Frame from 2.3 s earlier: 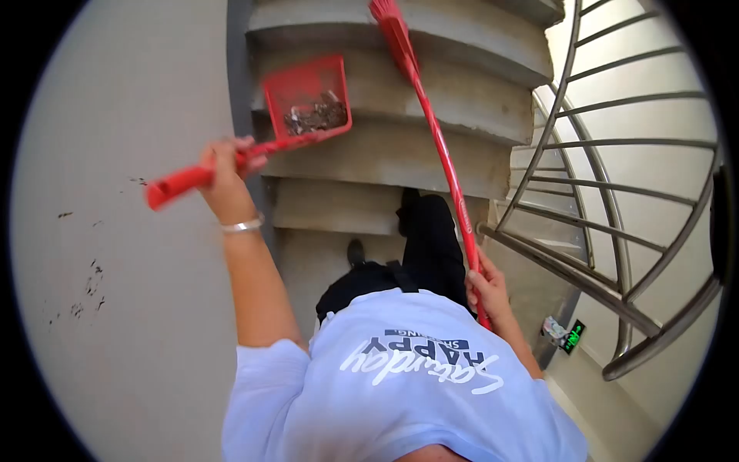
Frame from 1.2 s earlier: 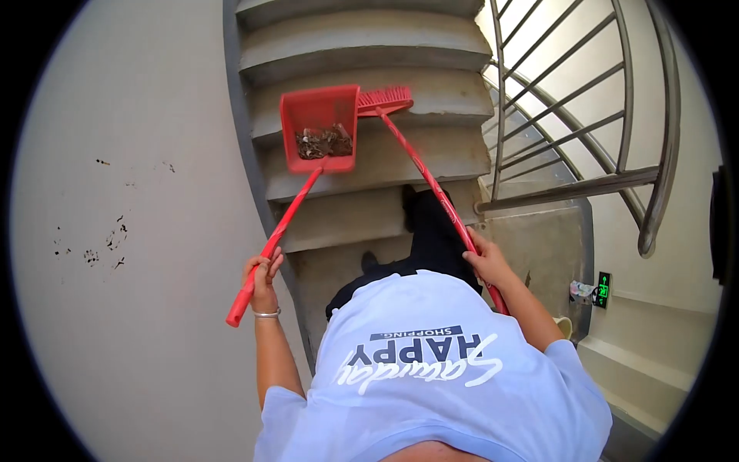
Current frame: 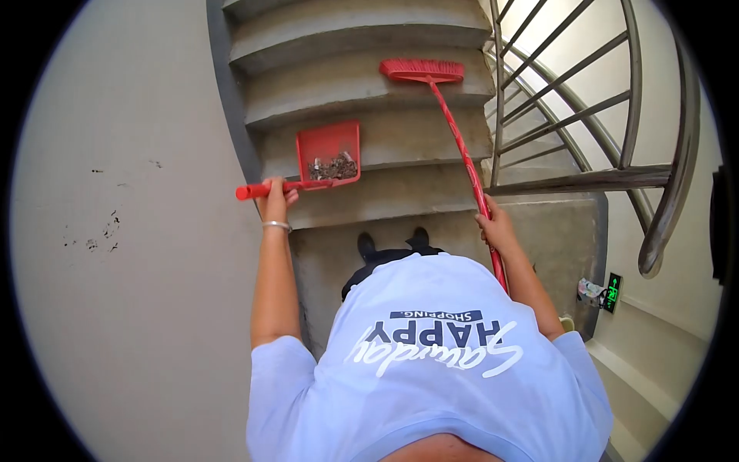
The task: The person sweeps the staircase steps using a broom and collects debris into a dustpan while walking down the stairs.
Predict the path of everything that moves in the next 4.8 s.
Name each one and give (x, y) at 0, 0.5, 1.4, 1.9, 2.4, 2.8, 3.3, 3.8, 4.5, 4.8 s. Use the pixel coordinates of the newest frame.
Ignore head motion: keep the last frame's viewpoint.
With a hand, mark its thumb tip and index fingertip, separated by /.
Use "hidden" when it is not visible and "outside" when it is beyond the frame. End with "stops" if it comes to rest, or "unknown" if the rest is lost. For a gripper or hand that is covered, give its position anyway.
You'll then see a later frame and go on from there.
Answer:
red broom: (462, 148) (461, 157) (441, 152) (454, 135) (419, 128) (415, 127) (363, 89) (314, 43) (378, 79) (410, 76)
red long-handled dustpan: (327, 163) (329, 150) stops
left hand: (280, 174)/(282, 179) (299, 120)/(298, 128) unknown
right hand: (478, 218)/(486, 195) (471, 223)/(478, 199) (444, 240)/(447, 243) (473, 232)/(476, 236) (469, 200)/(473, 196) (479, 210)/(482, 206) (448, 100)/(447, 88) (350, 22)/(349, 19) (438, 88)/(422, 77) (456, 90)/(444, 77)

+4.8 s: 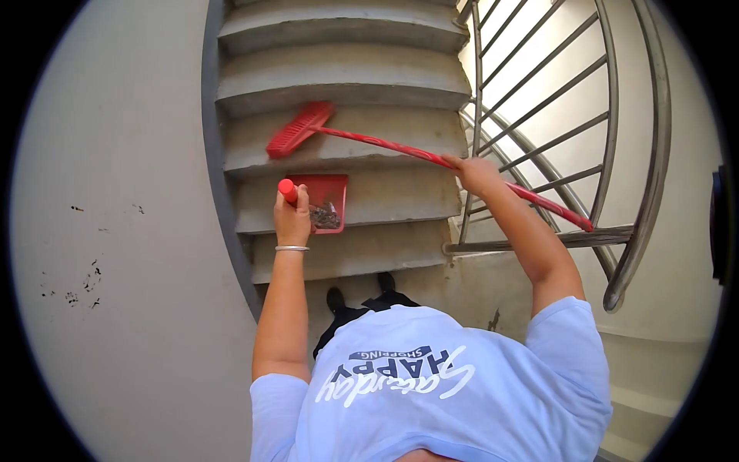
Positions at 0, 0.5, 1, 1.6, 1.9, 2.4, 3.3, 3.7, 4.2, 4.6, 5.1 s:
red broom: (413, 151) (477, 178) (501, 187) (500, 189) (459, 205) (421, 234) (419, 202) (411, 257) (424, 259) (395, 223) (351, 259)
red long-handled dustpan: (320, 207) (317, 208) (320, 207) (321, 208) (320, 209) (318, 211) (320, 212) (319, 212) (323, 218) (323, 242) (300, 291)
left hand: (304, 186)/(300, 192) (306, 185)/(301, 191) (304, 182)/(301, 188) (302, 184)/(299, 190) (303, 182)/(301, 189) (302, 182)/(301, 189) (309, 183)/(307, 189) (308, 184)/(305, 188) (306, 194)/(300, 201) (284, 293)/(287, 298) (269, 353)/(272, 356)
right hand: (455, 170)/(445, 156) (509, 215)/(506, 200) (518, 222)/(518, 208) (516, 229)/(515, 214) (483, 255)/(482, 234) (470, 289)/(465, 267) (430, 261)/(435, 235) (447, 337)/(453, 310) (465, 331)/(463, 305) (454, 284)/(449, 259) (432, 312)/(424, 286)

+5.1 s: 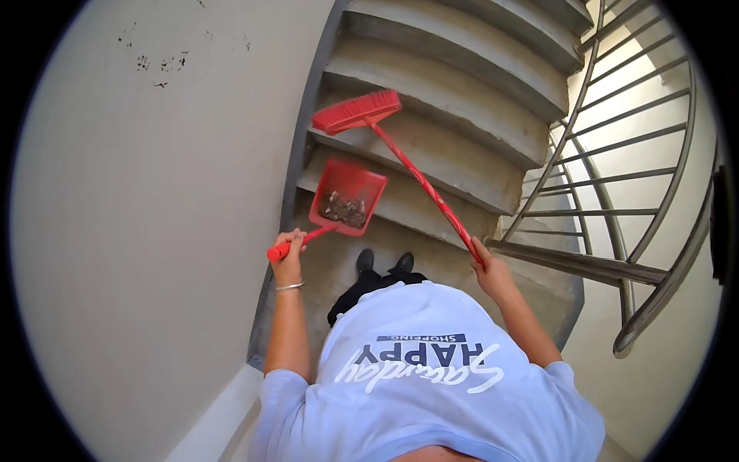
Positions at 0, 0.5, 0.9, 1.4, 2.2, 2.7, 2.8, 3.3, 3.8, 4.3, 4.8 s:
red broom: (421, 180) (419, 111) (426, 94) (442, 120) (470, 187) (492, 221) (487, 223) (434, 268) (445, 208) (522, 251) (523, 264)
red long-handled dustpan: (344, 204) (327, 194) (338, 172) (352, 168) (368, 192) (378, 205) (386, 211) (385, 218) (394, 214) (403, 214) (408, 217)
left hand: (297, 233)/(298, 238) (297, 218)/(297, 225) (307, 198)/(309, 203) (316, 202)/(318, 209) (341, 213)/(338, 223) (369, 210)/(364, 219) (380, 213)/(373, 221) (375, 207)/(371, 217) (371, 202)/(368, 211) (365, 199)/(362, 207) (358, 195)/(354, 203)
right hand: (474, 266)/(477, 237) (458, 119)/(455, 109) (465, 103)/(462, 99) (488, 143)/(485, 135) (516, 230)/(512, 213) (516, 286)/(521, 269) (500, 284)/(507, 267) (463, 348)/(469, 325) (462, 236)/(463, 222) (530, 302)/(534, 288) (520, 315)/(525, 303)

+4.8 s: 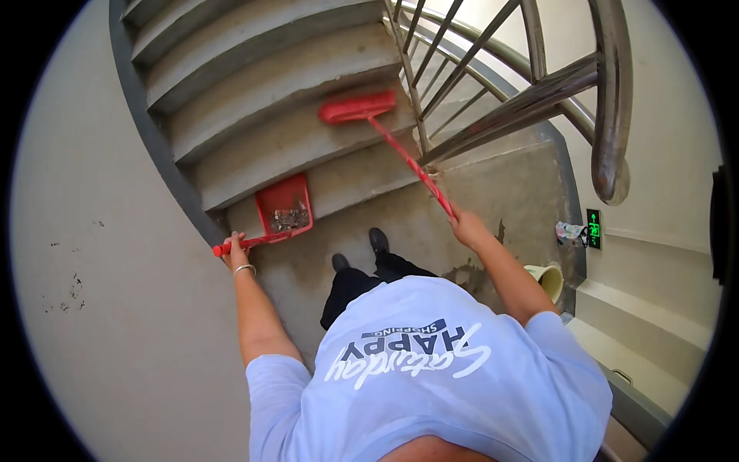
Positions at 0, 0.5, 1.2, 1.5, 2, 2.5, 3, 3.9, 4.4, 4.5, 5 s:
red broom: (416, 169) (397, 204) (372, 231) (394, 205) (381, 211) (386, 198) (379, 206) (372, 211) (318, 242) (307, 236) (315, 249)
red long-handled dustpan: (284, 213) (276, 223) (268, 233) (270, 231) (270, 233) (272, 227) (272, 225) (268, 236) (266, 245) (266, 248) (258, 262)
left hand: (233, 231)/(236, 238) (236, 229)/(240, 237) (239, 230)/(243, 238) (239, 228)/(242, 234) (239, 228)/(242, 237) (238, 229)/(240, 238) (237, 228)/(241, 236) (251, 242)/(253, 253) (251, 250)/(254, 257) (249, 252)/(253, 260) (245, 267)/(249, 273)
right hand: (452, 217)/(452, 202) (423, 250)/(426, 233) (404, 283)/(407, 265) (405, 242)/(411, 224) (396, 249)/(399, 226) (408, 235)/(411, 213) (409, 245)/(409, 223) (395, 254)/(400, 232) (344, 271)/(340, 247) (329, 263)/(325, 241) (348, 285)/(344, 260)

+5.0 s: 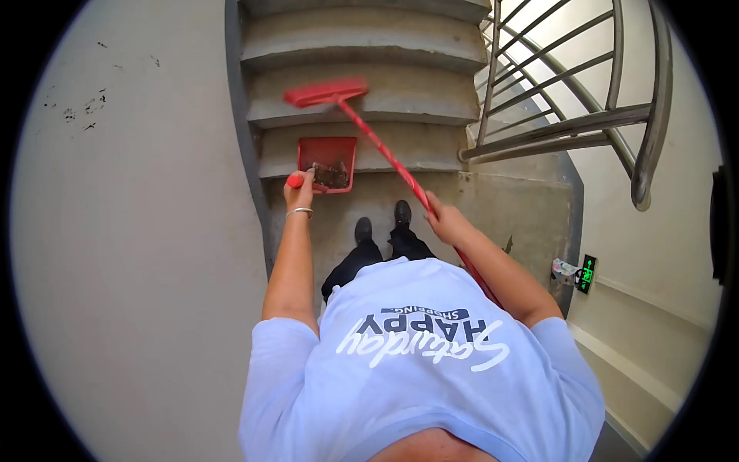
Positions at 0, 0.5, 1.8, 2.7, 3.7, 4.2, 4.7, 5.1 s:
red broom: (403, 172) (409, 176) (402, 188) (314, 107) (324, 106) (317, 107) (314, 106) (307, 98)
red long-handled dustpan: (327, 170) (327, 174) (340, 267) (316, 267) (307, 233) (305, 243) stops
left hand: (310, 170)/(309, 179) (294, 188)/(294, 192) (324, 316)/(326, 316) (325, 322)/(330, 322) (319, 284)/(323, 284) (313, 287)/(318, 288) (311, 287)/(317, 287) (317, 289)/(321, 290)
right hand: (426, 216)/(427, 193) (452, 231)/(445, 211) (483, 206)/(482, 191) (357, 75)/(337, 79) (371, 89)/(357, 86) (351, 87)/(335, 87) (349, 81)/(336, 83) (344, 74)/(331, 75)

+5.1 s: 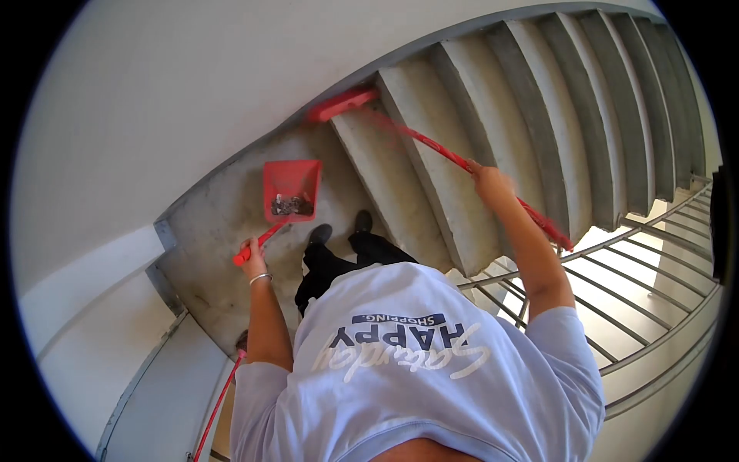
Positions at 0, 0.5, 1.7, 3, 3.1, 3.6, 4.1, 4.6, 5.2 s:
red broom: (439, 148) (424, 161) (401, 286) (376, 351) (370, 352) (367, 336) (389, 352) (374, 358) (347, 329)
red long-handled dustpan: (290, 199) (287, 202) (313, 215) (347, 269) (348, 271) (343, 264) (343, 275) (342, 283) (330, 273)
left hand: (252, 237)/(252, 239) (252, 240)/(252, 243) (278, 214)/(273, 215) (323, 263)/(317, 262) (326, 264)/(320, 263) (317, 256)/(312, 255) (321, 266)/(315, 264) (325, 276)/(318, 274) (307, 265)/(301, 263)
right hand: (477, 179)/(470, 164) (457, 193)/(454, 177) (398, 349)/(406, 336) (363, 394)/(374, 379) (362, 400)/(372, 386) (352, 374)/(364, 360) (363, 378)/(376, 368) (344, 402)/(359, 390) (337, 373)/(349, 358)

